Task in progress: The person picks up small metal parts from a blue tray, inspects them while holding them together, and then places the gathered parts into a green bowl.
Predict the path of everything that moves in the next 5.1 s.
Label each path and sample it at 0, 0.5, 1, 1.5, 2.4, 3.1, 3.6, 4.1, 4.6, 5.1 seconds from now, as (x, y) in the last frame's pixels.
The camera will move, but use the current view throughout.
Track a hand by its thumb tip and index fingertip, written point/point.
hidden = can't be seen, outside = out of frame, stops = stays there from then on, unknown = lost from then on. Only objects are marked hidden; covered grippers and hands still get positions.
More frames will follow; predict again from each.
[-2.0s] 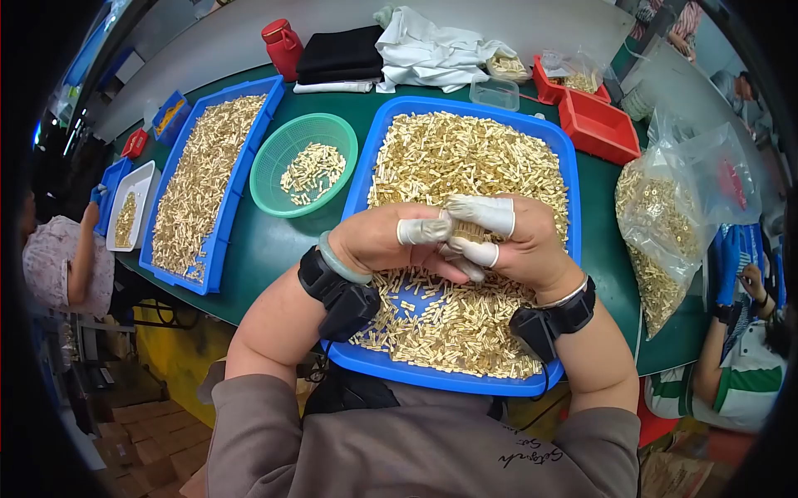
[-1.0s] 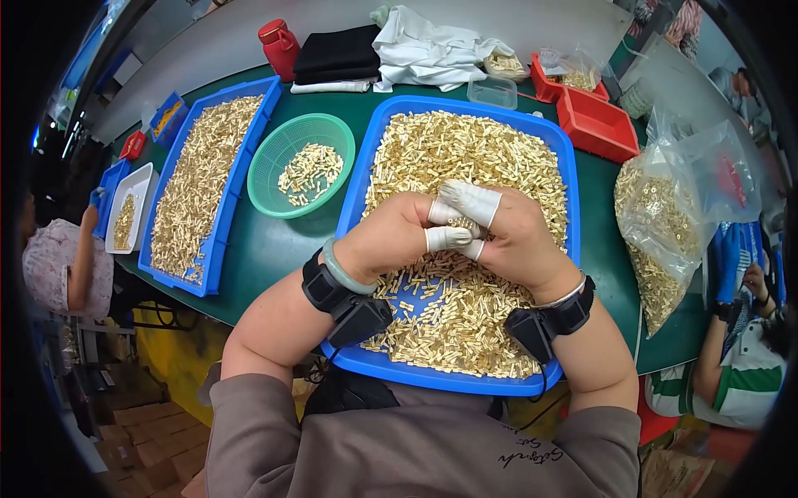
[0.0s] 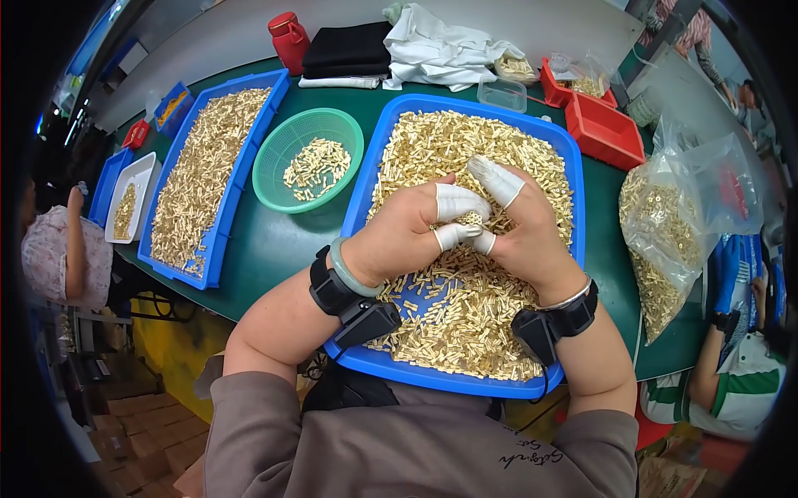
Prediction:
bunch of small brass parts: (470, 220) (467, 219) (471, 239) (485, 221) (467, 214) (466, 219) (466, 218) (466, 218) (356, 160) hidden
left hand: (468, 232)/(485, 219) (472, 234)/(484, 224) (465, 242)/(479, 245) (468, 212)/(492, 174) (469, 228)/(478, 215) (467, 231)/(476, 223) (468, 227)/(480, 227) (469, 223)/(481, 222) (367, 177)/(367, 157) (437, 260)/(452, 223)
right hand: (471, 229)/(477, 169) (474, 230)/(467, 193) (468, 248)/(459, 217) (475, 241)/(469, 210) (515, 175)/(492, 173) unknown

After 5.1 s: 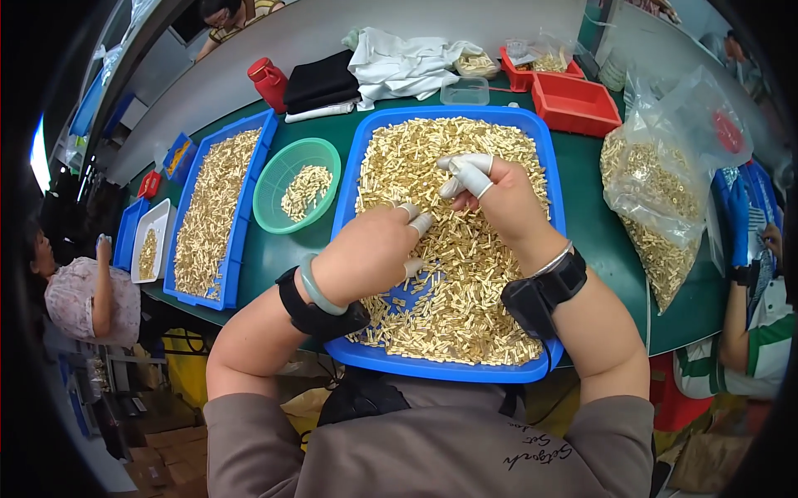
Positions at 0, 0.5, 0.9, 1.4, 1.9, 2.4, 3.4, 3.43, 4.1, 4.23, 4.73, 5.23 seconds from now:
bunch of small brass parts: hidden hidden (424, 179) (427, 189) (429, 199) (431, 204) (429, 207) stops
left hand: (418, 256)/(427, 220) (421, 223)/(422, 215) (419, 183)/(430, 178) (425, 194)/(437, 190) (422, 196)/(436, 203) (425, 203)/(437, 211) (425, 197)/(442, 207) (426, 198)/(442, 209) (432, 210)/(448, 216) (434, 217)/(449, 221) (438, 221)/(449, 214) (437, 222)/(447, 214)
right hand: (457, 166)/(438, 164) (450, 171)/(434, 168) (440, 195)/(434, 183) (443, 202)/(440, 189) (444, 207)/(426, 184) (439, 208)/(425, 190) (443, 207)/(424, 190) (442, 208)/(422, 191) (439, 226)/(424, 193) (441, 227)/(424, 195) (446, 219)/(428, 178) (445, 220)/(429, 181)

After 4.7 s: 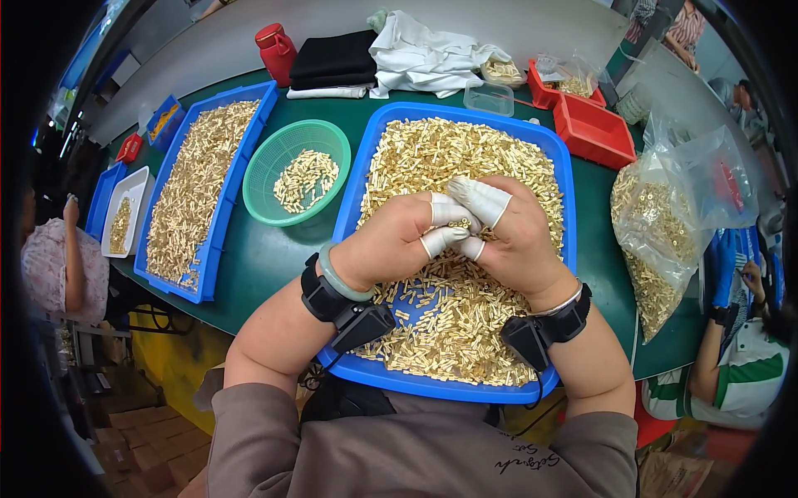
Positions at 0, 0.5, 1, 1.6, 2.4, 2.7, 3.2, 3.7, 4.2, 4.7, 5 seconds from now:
bunch of small brass parts: (460, 225) (458, 225) (459, 225) (470, 216) (454, 213) (455, 216) (451, 211) hidden hidden hidden hidden
left hand: (462, 238)/(473, 231) (461, 238)/(471, 231) (461, 237)/(470, 229) (449, 210)/(464, 198) (456, 225)/(469, 213) (456, 228)/(466, 219) (456, 225)/(465, 222) (312, 162)/(309, 137) (393, 260)/(427, 238) (435, 227)/(432, 221) (437, 200)/(448, 206)
right hand: (466, 235)/(458, 191) (465, 236)/(459, 194) (465, 236)/(458, 195) (465, 232)/(465, 195) (490, 189)/(471, 184) (494, 186)/(474, 179) (489, 187)/(472, 179) (480, 189)/(462, 179) (472, 197)/(456, 186) (472, 195)/(460, 179) (460, 213)/(451, 196)

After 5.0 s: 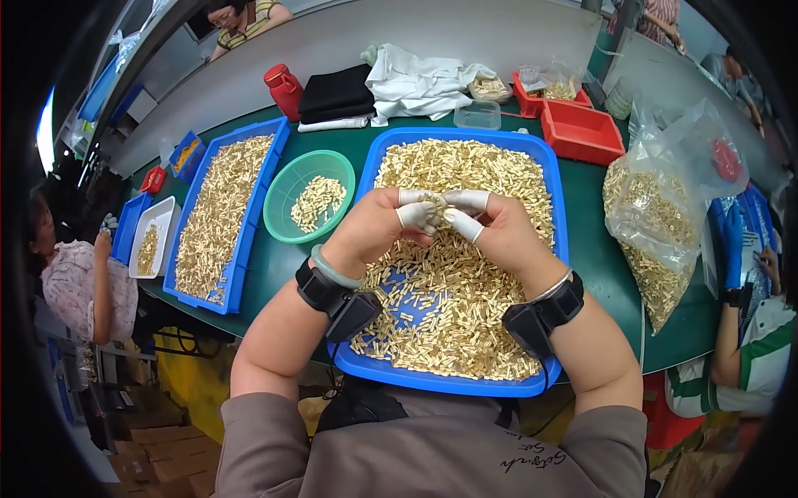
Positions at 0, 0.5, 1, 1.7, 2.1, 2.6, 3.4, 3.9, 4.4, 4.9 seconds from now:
bunch of small brass parts: (435, 207) (437, 220) (442, 234) hidden hidden hidden (446, 236) (448, 244) (449, 252) (444, 228)
left hand: (431, 209)/(441, 214) (435, 222)/(448, 233) (440, 229)/(449, 244) (437, 229)/(451, 240) (438, 221)/(457, 227) (446, 248)/(458, 251) (449, 248)/(460, 239) (442, 249)/(459, 245) (444, 244)/(474, 222) (447, 240)/(457, 223)
right hand: (453, 220)/(445, 206) (452, 229)/(439, 210) (454, 236)/(437, 218) (457, 237)/(431, 215) (444, 246)/(432, 211) (450, 251)/(434, 218) (455, 240)/(440, 206) (452, 251)/(435, 222) (452, 261)/(440, 244) (475, 196)/(459, 192)

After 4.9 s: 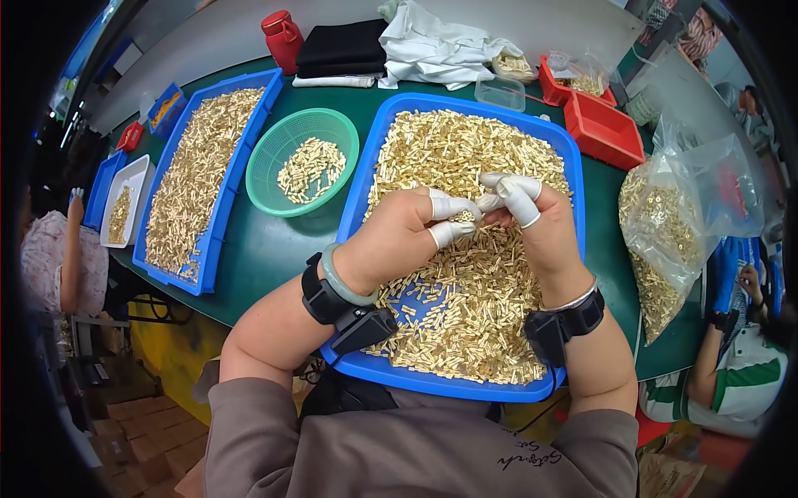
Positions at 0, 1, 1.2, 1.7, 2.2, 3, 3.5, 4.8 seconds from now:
left hand: (464, 232)/(478, 215) (467, 233)/(476, 223) (456, 238)/(464, 224) (405, 244)/(423, 211) (419, 283)/(416, 263) (455, 200)/(468, 195) (453, 210)/(465, 216) (456, 205)/(469, 214)
right hand: (504, 187)/(483, 179) (502, 187)/(482, 179) (501, 191)/(485, 181) (491, 186)/(475, 175) (488, 190)/(470, 179) (469, 218)/(463, 208) (477, 216)/(472, 198) (478, 220)/(474, 205)

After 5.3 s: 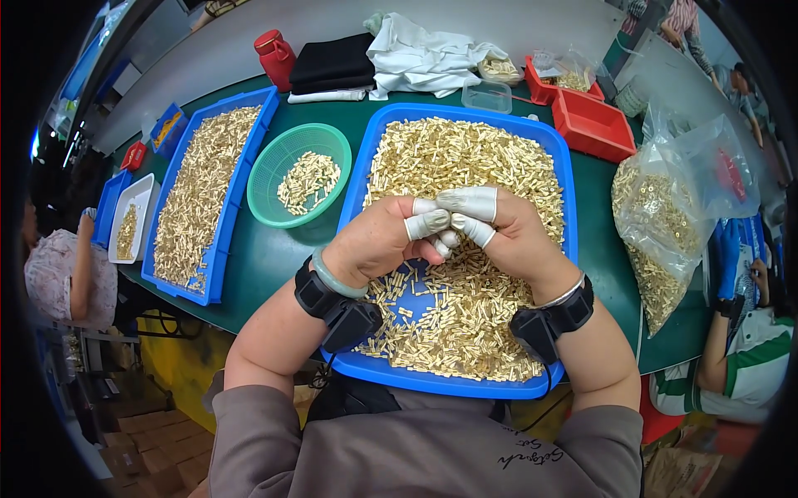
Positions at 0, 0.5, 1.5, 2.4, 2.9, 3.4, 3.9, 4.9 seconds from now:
left hand: (445, 208)/(455, 224) (445, 212)/(456, 225) (451, 223)/(464, 229) (458, 247)/(469, 239) (449, 244)/(466, 240) (456, 239)/(479, 217) (452, 235)/(461, 224) (339, 201)/(344, 168)
right hand: (461, 227)/(444, 203) (461, 225)/(440, 205) (451, 240)/(445, 204) (463, 236)/(447, 200) (458, 244)/(446, 213) (453, 249)/(444, 233) (479, 194)/(463, 185) (477, 191)/(459, 183)

